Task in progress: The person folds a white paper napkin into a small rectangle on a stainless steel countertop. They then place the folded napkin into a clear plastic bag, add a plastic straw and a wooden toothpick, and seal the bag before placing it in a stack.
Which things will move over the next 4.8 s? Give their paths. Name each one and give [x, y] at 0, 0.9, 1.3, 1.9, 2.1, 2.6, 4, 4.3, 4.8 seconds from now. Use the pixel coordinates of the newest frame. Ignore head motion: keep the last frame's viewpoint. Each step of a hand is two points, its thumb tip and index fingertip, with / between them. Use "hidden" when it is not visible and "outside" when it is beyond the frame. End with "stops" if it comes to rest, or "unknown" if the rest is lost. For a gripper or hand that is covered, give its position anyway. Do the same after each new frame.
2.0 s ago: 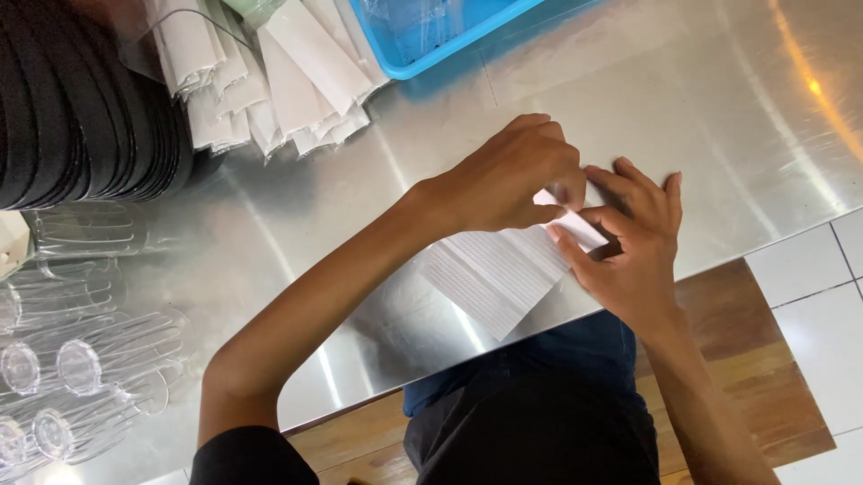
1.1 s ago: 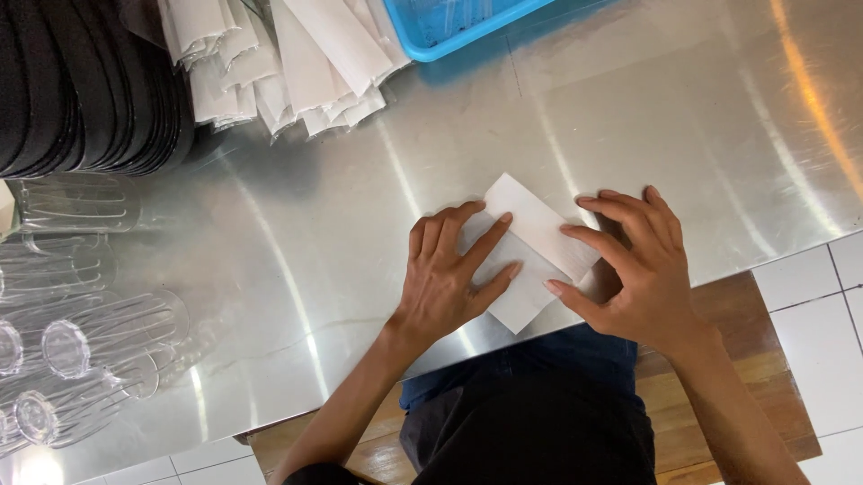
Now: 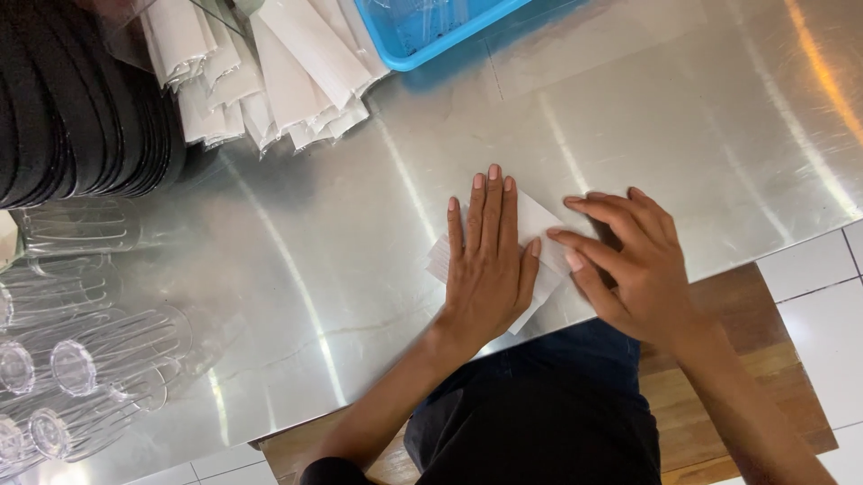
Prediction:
white paper napkin: [529, 247] [521, 245] [519, 246] [515, 251] [514, 251] [517, 265] [507, 248] [489, 234] [469, 234]
left hand: [538, 240]/[512, 183] [557, 260]/[486, 181] [558, 262]/[487, 181] [491, 219]/[428, 168] [482, 208]/[429, 162] [504, 229]/[539, 200] [502, 283]/[494, 230] [495, 282]/[491, 231] [461, 272]/[432, 190]
right hand: [575, 252]/[551, 236] [522, 200]/[545, 168] [577, 251]/[599, 216] [585, 253]/[614, 222] [584, 250]/[615, 222] [584, 252]/[611, 224] [545, 269]/[543, 235] [486, 283]/[480, 246] [459, 285]/[479, 226]

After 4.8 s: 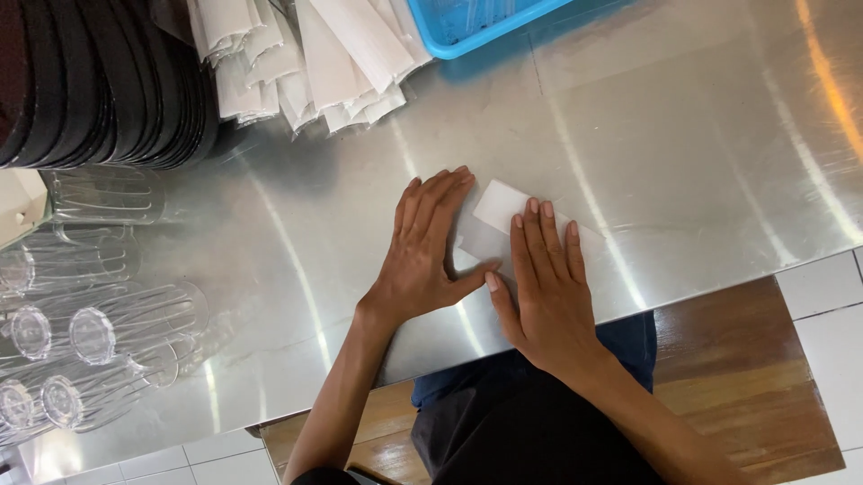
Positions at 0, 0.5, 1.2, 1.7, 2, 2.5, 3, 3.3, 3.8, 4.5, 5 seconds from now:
white paper napkin: [504, 226] [512, 226] [538, 243] [551, 243] [550, 250] [539, 237] [514, 259] [520, 272] [512, 265] [487, 243] [505, 261]
left hand: [492, 265]/[472, 180] [503, 248]/[516, 193] [516, 249]/[519, 189] [552, 260]/[533, 176] [530, 237]/[530, 175] [526, 278]/[521, 242] [451, 254]/[461, 228] [509, 270]/[502, 228] [498, 274]/[497, 208] [559, 306]/[560, 241] [471, 248]/[470, 197]
right hand: [490, 278]/[516, 219] [509, 277]/[515, 219] [537, 289]/[587, 230] [539, 294]/[594, 235] [568, 261]/[595, 214] [559, 251]/[589, 231] [540, 274]/[544, 280] [514, 310]/[531, 278] [453, 306]/[493, 237] [521, 341]/[568, 280] [519, 339]/[568, 279]

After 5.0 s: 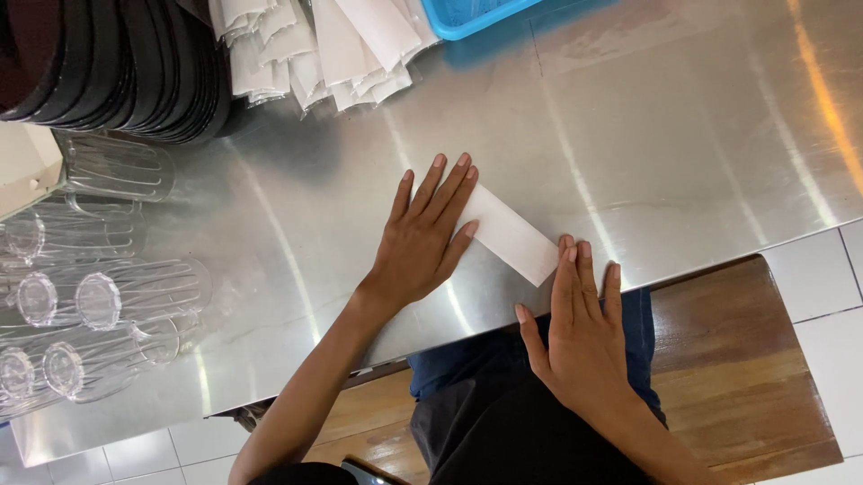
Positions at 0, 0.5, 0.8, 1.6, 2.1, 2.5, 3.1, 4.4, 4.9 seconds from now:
white paper napkin: [507, 234] [524, 240] [523, 245] [569, 169] [564, 173] [536, 143] [482, 82] [469, 124] [510, 74]
small clear plastic bag: [604, 32] [604, 32] [604, 32] [640, 26] [541, 86] [433, 141] [378, 174] [468, 236] [481, 218]
left hand: [474, 223]/[474, 172] [480, 229]/[516, 199] [491, 219]/[510, 212] [612, 58]/outside [576, 58]/[578, 54] [412, 129]/[418, 97] [344, 130]/[332, 192] [432, 149]/[434, 126] [502, 215]/[488, 163]
right hand: [519, 311]/[567, 250] [526, 258]/[542, 222] [521, 235]/[536, 216] [578, 164]/[584, 174] [579, 171]/[573, 176] [556, 142]/[551, 131] [488, 76]/[487, 66] [467, 128]/[458, 119] [504, 71]/[502, 57]

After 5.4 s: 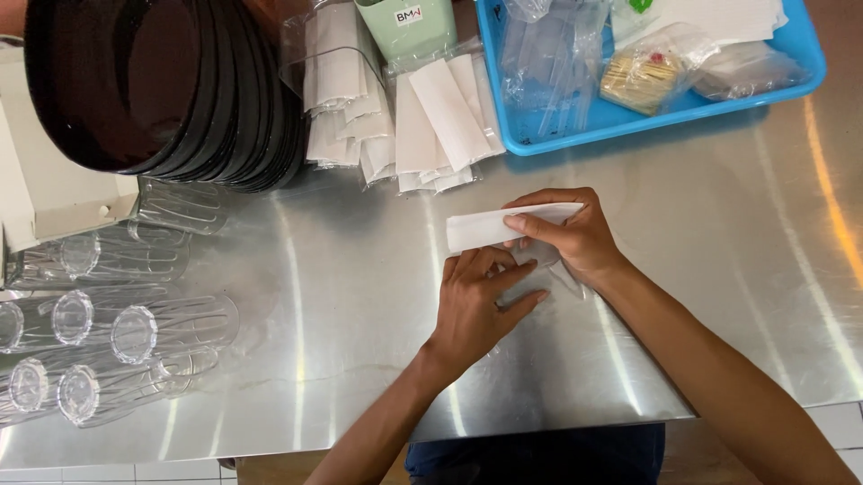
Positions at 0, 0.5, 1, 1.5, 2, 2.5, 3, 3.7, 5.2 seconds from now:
white paper napkin: [510, 225] [582, 178] [540, 204] [537, 200] [558, 187] [532, 217] [540, 220] [523, 225] [540, 212]
small clear plastic bag: [539, 290] [519, 286] [385, 216] [457, 228] [423, 231] [430, 238] [433, 239] [440, 237] [443, 229]
left hand: [538, 293]/[533, 264] [512, 267]/[515, 247] [452, 229]/[420, 246] [472, 239]/[466, 216] [457, 222]/[459, 213] [475, 229]/[465, 247] [480, 238]/[481, 221] [484, 238]/[482, 218] [460, 220]/[463, 208]
right hand: [504, 226]/[501, 212] [586, 182]/[590, 163] [539, 205]/[541, 192] [536, 200]/[538, 186] [555, 184]/[559, 171] [526, 217]/[527, 206] [532, 233]/[526, 211] [524, 229]/[509, 202] [542, 224]/[540, 218]

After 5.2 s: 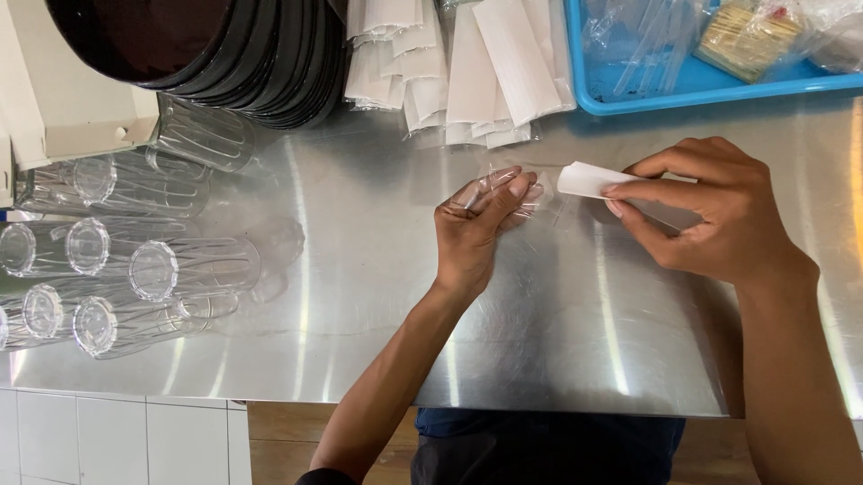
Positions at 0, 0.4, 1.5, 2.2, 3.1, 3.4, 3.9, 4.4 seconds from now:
white paper napkin: [614, 185] [645, 156] [668, 161] [619, 238] [630, 246] [613, 265] [616, 259] [604, 272]
small clear plastic bag: [502, 193] [477, 183] [505, 223] [512, 269] [524, 277] [533, 282] stops
left hand: [518, 185]/[519, 171] [514, 187]/[519, 177] [528, 229]/[521, 166] [546, 260]/[551, 246] [540, 272]/[559, 238] [541, 281]/[555, 261] stops
right hand: [612, 199]/[613, 191] [647, 170]/[649, 164] [652, 179]/[656, 166] [628, 262]/[607, 243] [646, 267]/[635, 258] [628, 284]/[612, 282] [634, 278]/[627, 275] [617, 294]/[610, 288]

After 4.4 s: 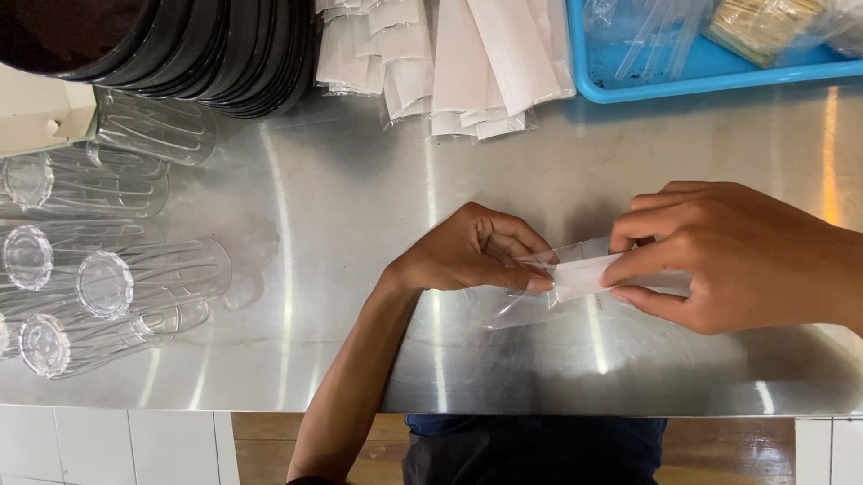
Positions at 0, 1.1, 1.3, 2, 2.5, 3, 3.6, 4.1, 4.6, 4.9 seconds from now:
white paper napkin: [607, 275] [607, 272] [604, 267] [599, 260] [594, 224] [551, 249] [534, 264] [524, 275] [515, 279] [523, 273]
small clear plastic bag: [533, 294] [494, 293] [493, 287] [485, 293] [489, 285] [504, 287] [515, 280] [515, 281] [512, 281] [520, 275]
left hand: [541, 291]/[555, 266] [543, 271]/[556, 257] [546, 268]/[553, 254] [550, 265]/[559, 255] [552, 241]/[557, 232] [552, 240]/[556, 229] [554, 240]/[560, 231] [553, 247]/[562, 230] [545, 250]/[553, 227] [541, 239]/[553, 223]
right hand: [621, 300]/[612, 291] [589, 281]/[561, 250] [592, 277]/[556, 229] [589, 250]/[585, 243] [648, 202]/[655, 195] [601, 204]/[600, 201] [585, 224]/[583, 213] [571, 243]/[565, 229] [571, 250]/[567, 243] [587, 243]/[573, 242]

